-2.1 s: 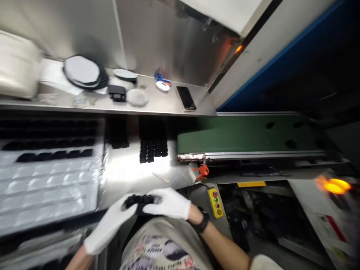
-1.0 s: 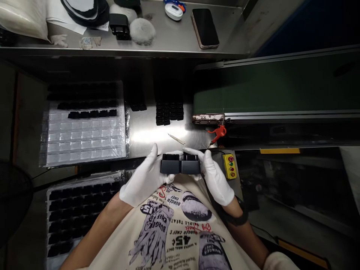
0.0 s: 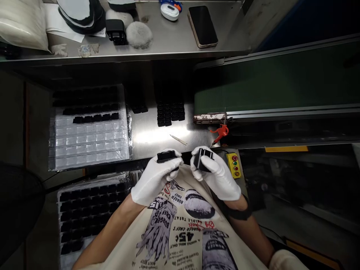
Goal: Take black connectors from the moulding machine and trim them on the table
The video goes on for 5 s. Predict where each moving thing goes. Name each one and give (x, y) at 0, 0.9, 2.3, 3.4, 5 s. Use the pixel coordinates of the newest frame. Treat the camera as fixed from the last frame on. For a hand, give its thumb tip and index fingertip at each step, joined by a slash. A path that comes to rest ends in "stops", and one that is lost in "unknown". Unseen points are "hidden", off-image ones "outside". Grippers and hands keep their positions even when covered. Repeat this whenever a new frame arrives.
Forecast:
black plastic connector: (166, 157) (176, 167) (181, 163) (185, 163) (181, 152)
black plastic connector: (204, 160) (208, 168) (200, 163) (207, 163) (200, 151)
left hand: (183, 158)/(183, 161) (165, 141)/(193, 152) (172, 149)/(189, 145) (184, 162)/(199, 160) (186, 159)/(186, 158)
right hand: (199, 155)/(192, 157) (211, 143)/(199, 161) (219, 147)/(192, 152) (221, 154)/(196, 162) (203, 147)/(194, 145)

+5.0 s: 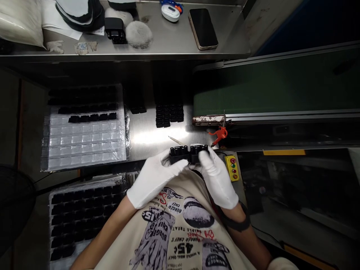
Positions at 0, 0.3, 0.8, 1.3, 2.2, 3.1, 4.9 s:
black plastic connector: (179, 154) (173, 153) (174, 158) (174, 162) (172, 163) (173, 163) (169, 155)
black plastic connector: (199, 154) (199, 155) (205, 155) (205, 158) (208, 159) (201, 163) (187, 156)
left hand: (184, 162)/(184, 161) (185, 156)/(188, 157) (180, 156)/(190, 143) (160, 140)/(190, 146) (171, 143)/(191, 152) (166, 145)/(188, 146) (171, 155)/(170, 147)
right hand: (202, 150)/(193, 147) (197, 151)/(192, 156) (215, 140)/(193, 151) (214, 148)/(193, 155) (194, 161)/(195, 159) (204, 145)/(193, 154) (184, 158)/(186, 149)

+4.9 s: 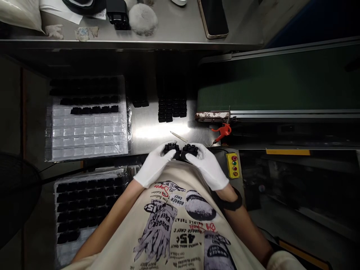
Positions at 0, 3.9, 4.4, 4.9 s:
black plastic connector: (172, 151) (170, 183) (171, 177) (172, 177)
black plastic connector: (190, 152) (199, 142) stops
orange air blow gun: (224, 131) hidden (195, 196) (196, 196)
left hand: (173, 150)/(172, 143) (171, 177)/(167, 185) (171, 176)/(169, 178) (169, 174)/(169, 176)

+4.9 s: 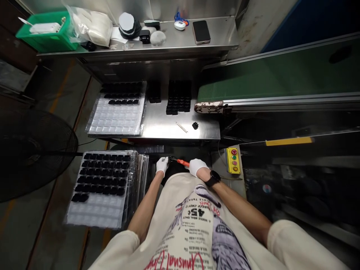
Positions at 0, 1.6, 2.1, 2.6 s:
black plastic connector: (170, 160) (165, 163) (164, 168) (167, 168)
orange air blow gun: (183, 163) (184, 166) (183, 170) (184, 171)
left hand: (168, 156)/(168, 159) (164, 160)/(164, 162) (164, 163)/(166, 166) (167, 165)/(167, 168)
right hand: (190, 168)/(191, 167) (190, 172)/(192, 173) (189, 175)/(191, 175) (189, 176)/(193, 174)

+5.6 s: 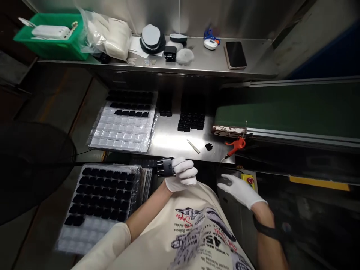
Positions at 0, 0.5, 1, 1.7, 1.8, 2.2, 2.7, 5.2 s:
black plastic connector: (165, 167) (214, 161) (220, 168) (214, 175) (215, 175) (215, 173) (212, 163) hidden
left hand: (181, 152)/(177, 169) (213, 153)/(210, 158) (203, 141)/(209, 159) (196, 146)/(204, 162) (196, 146)/(204, 163) (198, 145)/(205, 161) (199, 138)/(205, 149) (177, 143)/(180, 150)
right hand: (222, 183)/(223, 178) (212, 164)/(216, 144) (205, 178)/(211, 155) (199, 191)/(204, 158) (200, 193)/(205, 159) (200, 187)/(205, 158) (197, 168)/(208, 150) (202, 142)/(204, 143)

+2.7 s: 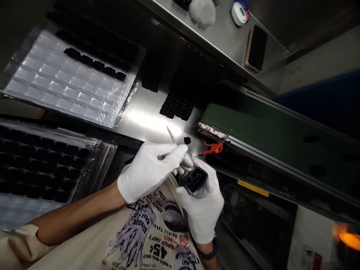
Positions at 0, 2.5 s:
left hand: (190, 148)/(193, 166) (156, 130)/(157, 138)
right hand: (174, 184)/(193, 161) (182, 134)/(184, 136)

